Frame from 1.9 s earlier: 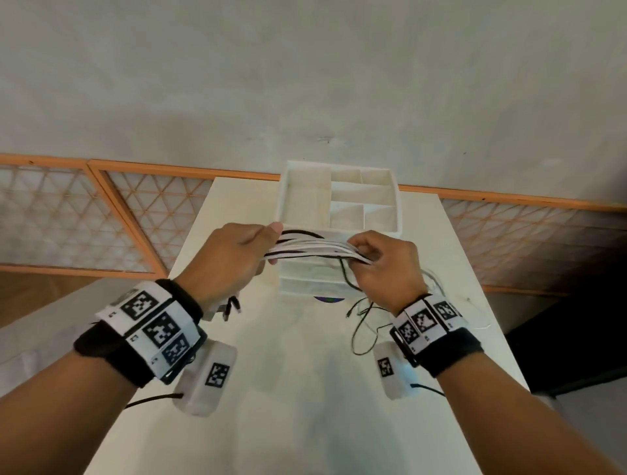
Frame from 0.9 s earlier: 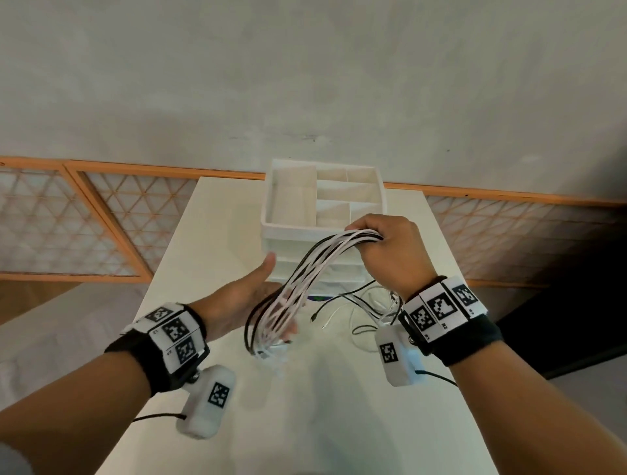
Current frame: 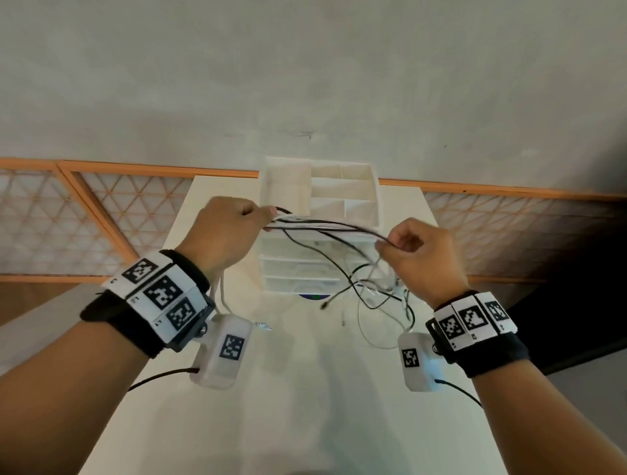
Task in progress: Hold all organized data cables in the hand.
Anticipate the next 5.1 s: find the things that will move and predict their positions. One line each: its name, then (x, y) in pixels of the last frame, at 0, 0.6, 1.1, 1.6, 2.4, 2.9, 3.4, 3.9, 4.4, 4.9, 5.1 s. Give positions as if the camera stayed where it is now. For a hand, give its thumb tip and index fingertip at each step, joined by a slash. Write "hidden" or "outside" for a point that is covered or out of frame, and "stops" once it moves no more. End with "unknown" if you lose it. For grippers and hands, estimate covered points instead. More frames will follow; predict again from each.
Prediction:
bundle of black and white data cables: (325, 227) (328, 222) (307, 228) (320, 219) (304, 246) (327, 246) (304, 253) (331, 252) (314, 253) (323, 275) (292, 273)
left hand: (274, 203)/(256, 234) (259, 214)/(237, 243) (252, 156)/(245, 185) (232, 202)/(227, 225) (226, 179)/(215, 207) (238, 227)/(225, 253) (217, 186)/(214, 209) (237, 219)/(229, 241) (230, 195)/(223, 221) (219, 242)/(209, 267) (214, 209)/(204, 234)
right hand: (376, 246)/(387, 248) (382, 199)/(396, 224) (344, 286)/(369, 314) (400, 224)/(399, 215) (361, 318)/(383, 321) (403, 244)/(404, 238) (377, 303)/(403, 320) (423, 238)/(413, 234) (429, 257)/(413, 265) (419, 237)/(435, 252) (382, 340)/(391, 324)

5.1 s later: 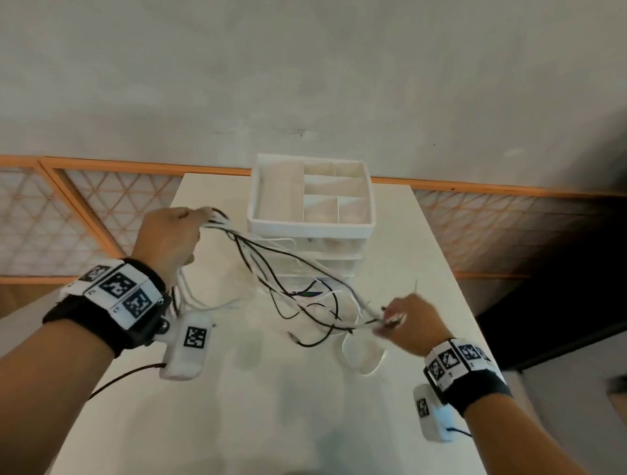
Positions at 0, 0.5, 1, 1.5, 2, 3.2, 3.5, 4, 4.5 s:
bundle of black and white data cables: (286, 269) (295, 227) (291, 219) (278, 208) (306, 235) (311, 204) (299, 212) (275, 212) (277, 216)
left hand: (207, 206)/(198, 231) (291, 204)/(279, 235) (239, 146)/(226, 179) (263, 163)/(235, 196) (258, 192)/(217, 223) (238, 126)/(225, 174) (225, 136)/(228, 175) (215, 141)/(216, 179) (239, 152)/(220, 186)
right hand: (375, 335)/(384, 319) (295, 238)/(305, 225) (332, 284)/(340, 282) (303, 268)/(333, 189) (368, 254)/(378, 272) (396, 268)/(411, 285) (385, 284)/(405, 266) (403, 283)/(420, 314) (382, 296)/(383, 276)

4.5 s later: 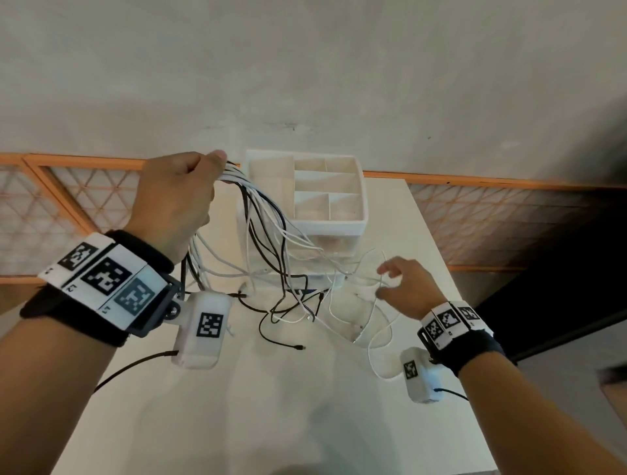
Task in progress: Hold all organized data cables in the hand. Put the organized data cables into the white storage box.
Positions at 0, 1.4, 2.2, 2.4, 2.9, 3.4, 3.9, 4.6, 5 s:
bundle of black and white data cables: (263, 215) (275, 205) (252, 228) (234, 214) (235, 219) (222, 223) (246, 230) (288, 247) (318, 237)
left hand: (221, 149)/(201, 185) (247, 153)/(220, 192) (216, 161)/(200, 206) (184, 127)/(173, 176) (199, 140)/(194, 182) (169, 162)/(156, 203) (216, 164)/(208, 202) (287, 222)/(269, 231) (280, 278)/(244, 294)
right hand: (375, 294)/(376, 273) (283, 247)/(293, 246) (353, 217)/(355, 248) (362, 278)/(373, 292) (382, 252)/(379, 278) (407, 237)/(411, 255) (403, 242)/(413, 221) (280, 258)/(290, 269) (363, 212)/(370, 228)

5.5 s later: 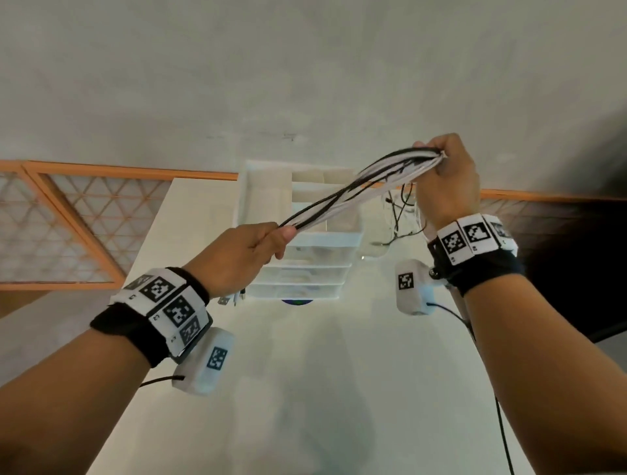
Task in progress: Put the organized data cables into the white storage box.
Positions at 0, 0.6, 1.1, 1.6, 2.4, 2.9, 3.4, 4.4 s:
bundle of black and white data cables: (361, 188) (305, 317) (263, 294) (251, 282) (241, 306) (243, 305) (273, 299) (288, 297)
left hand: (290, 226)/(276, 259) (256, 316)/(237, 337) (253, 321)/(262, 299) (237, 256)/(253, 266) (240, 260)/(259, 293) (248, 270)/(253, 292) (270, 270)/(264, 283) (276, 272)/(250, 322)
right hand: (418, 143)/(423, 154) (345, 341)/(340, 294) (270, 297)/(275, 300) (270, 269)/(269, 293) (258, 294)/(235, 270) (257, 302)/(257, 307) (254, 301)/(258, 289) (278, 308)/(289, 305)

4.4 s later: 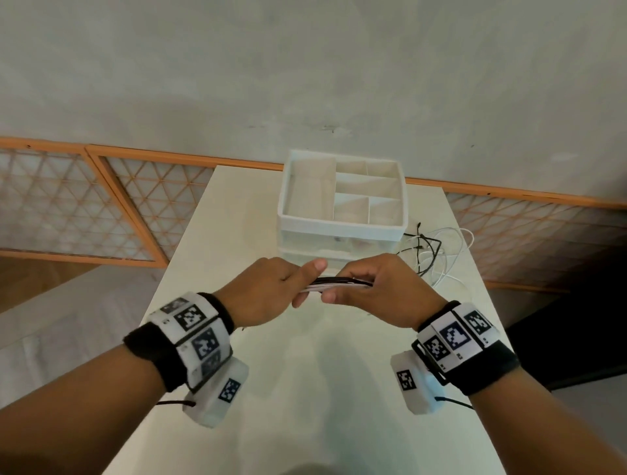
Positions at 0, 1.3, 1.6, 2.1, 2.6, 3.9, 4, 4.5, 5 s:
bundle of black and white data cables: (333, 284) (311, 266) (310, 263) (302, 251) (326, 284) (315, 261) (318, 266) (301, 237) (319, 278)
left hand: (324, 259)/(295, 305) (332, 287)/(318, 293) (324, 267)/(317, 288) (340, 242)/(332, 262) (327, 316)/(319, 316) (340, 270)/(339, 273) (344, 282)/(337, 276) (321, 238)/(323, 234) (353, 291)/(342, 288)
right hand: (323, 294)/(332, 293) (336, 245)/(305, 220) (328, 252)/(316, 212) (323, 304)/(338, 320) (378, 276)/(387, 283) (334, 248)/(315, 185) (340, 248)/(306, 210) (294, 312)/(298, 289) (357, 274)/(369, 293)

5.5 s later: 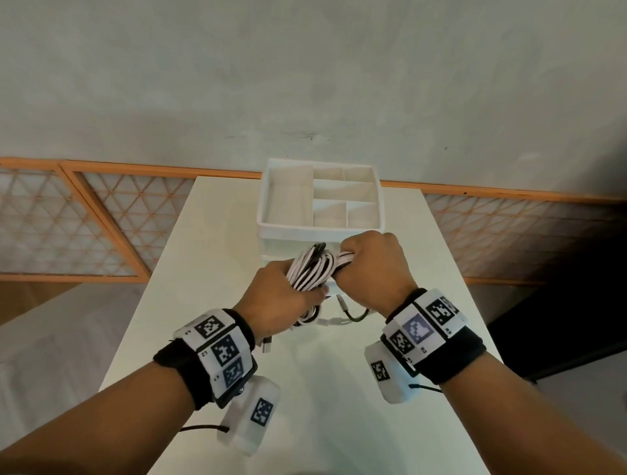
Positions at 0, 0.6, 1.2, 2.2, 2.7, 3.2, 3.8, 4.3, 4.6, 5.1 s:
bundle of black and white data cables: (310, 274) (283, 264) (269, 259) (315, 286) (282, 262) (281, 256) (283, 253) (281, 260) (281, 258) (276, 256)
left hand: (326, 291)/(321, 291) (314, 232)/(313, 248) (309, 232)/(294, 240) (329, 317)/(336, 293) (305, 269)/(303, 263) (318, 238)/(318, 245) (320, 243)/(321, 239) (304, 260)/(311, 251) (306, 259)/(312, 248) (305, 258)/(314, 239)
right hand: (341, 268)/(354, 274) (315, 255)/(307, 240) (294, 306)/(277, 249) (318, 284)/(334, 293) (335, 250)/(339, 275) (309, 250)/(309, 272) (311, 249)/(309, 265) (327, 224)/(328, 209) (328, 232)/(318, 226) (327, 233)/(312, 227)

